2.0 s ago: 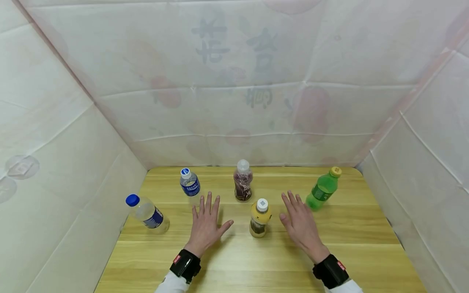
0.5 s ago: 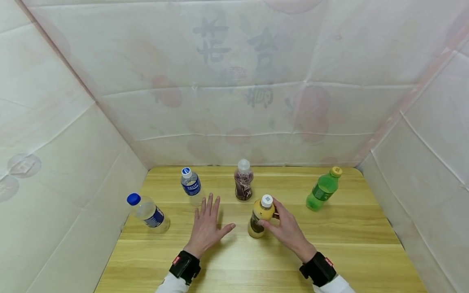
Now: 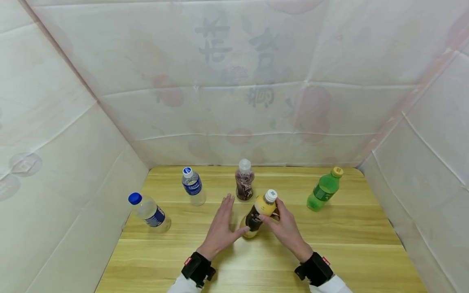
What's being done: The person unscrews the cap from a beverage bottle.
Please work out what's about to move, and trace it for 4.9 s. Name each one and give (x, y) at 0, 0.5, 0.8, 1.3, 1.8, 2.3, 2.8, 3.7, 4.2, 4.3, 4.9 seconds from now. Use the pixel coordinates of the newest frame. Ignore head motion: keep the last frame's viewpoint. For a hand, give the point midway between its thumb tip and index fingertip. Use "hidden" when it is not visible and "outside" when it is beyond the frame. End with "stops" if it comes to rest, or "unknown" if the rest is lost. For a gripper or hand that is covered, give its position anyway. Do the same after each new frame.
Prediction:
yellow bottle with black label: (258, 215) (255, 214) (254, 214) (252, 213) (247, 215) (246, 218) (245, 218) (245, 219) stops
small white bottle cap: (271, 195) (270, 194) (268, 195) (267, 197) (265, 201) (266, 204) (266, 205) (266, 206) stops
left hand: (237, 214) (249, 216) (250, 214) (249, 215) (242, 217) (241, 219) (241, 220) (241, 222) (242, 224) stops
right hand: (263, 207) (261, 206) (260, 206) (259, 207) (269, 196) (264, 202) (262, 207) (262, 209) stops

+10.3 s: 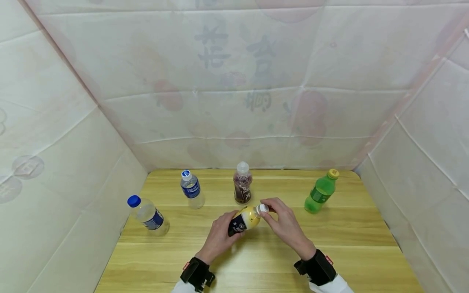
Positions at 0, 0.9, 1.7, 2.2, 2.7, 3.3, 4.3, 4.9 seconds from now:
yellow bottle with black label: (241, 222) (238, 221) (237, 221) (237, 220) (237, 219) (245, 218) (247, 219) (264, 205)
small white bottle cap: (263, 208) (267, 218) (270, 230) (271, 232) hidden hidden hidden (272, 232)
right hand: (258, 210) (262, 222) (267, 235) (267, 236) (264, 221) (257, 210) (253, 212) (273, 196)

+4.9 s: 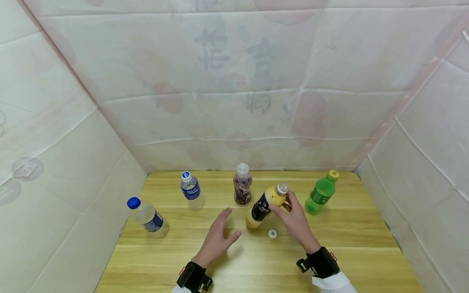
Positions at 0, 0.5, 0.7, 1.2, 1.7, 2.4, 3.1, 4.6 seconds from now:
yellow bottle with black label: (265, 206) (273, 189) (276, 185) (278, 182) stops
left hand: (232, 222) (224, 224) (221, 225) (219, 227) unknown
right hand: (273, 197) (277, 181) (278, 176) (279, 173) (281, 174) (285, 184) (282, 206) (280, 210)

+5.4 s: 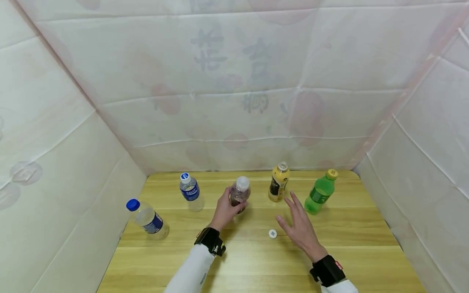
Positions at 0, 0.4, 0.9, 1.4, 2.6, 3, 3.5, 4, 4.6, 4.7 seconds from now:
clear bottle with purple label: (239, 197) (237, 204) (235, 212) (236, 216) (239, 221) stops
translucent bottle cap: (243, 183) (249, 192) (251, 199) (255, 202) (259, 207) stops
left hand: (238, 196) (236, 202) (233, 212) (235, 218) (236, 223) (239, 222) (242, 222) (243, 223) stops
right hand: (280, 210) (278, 210) (276, 205) (268, 200) (252, 209) stops

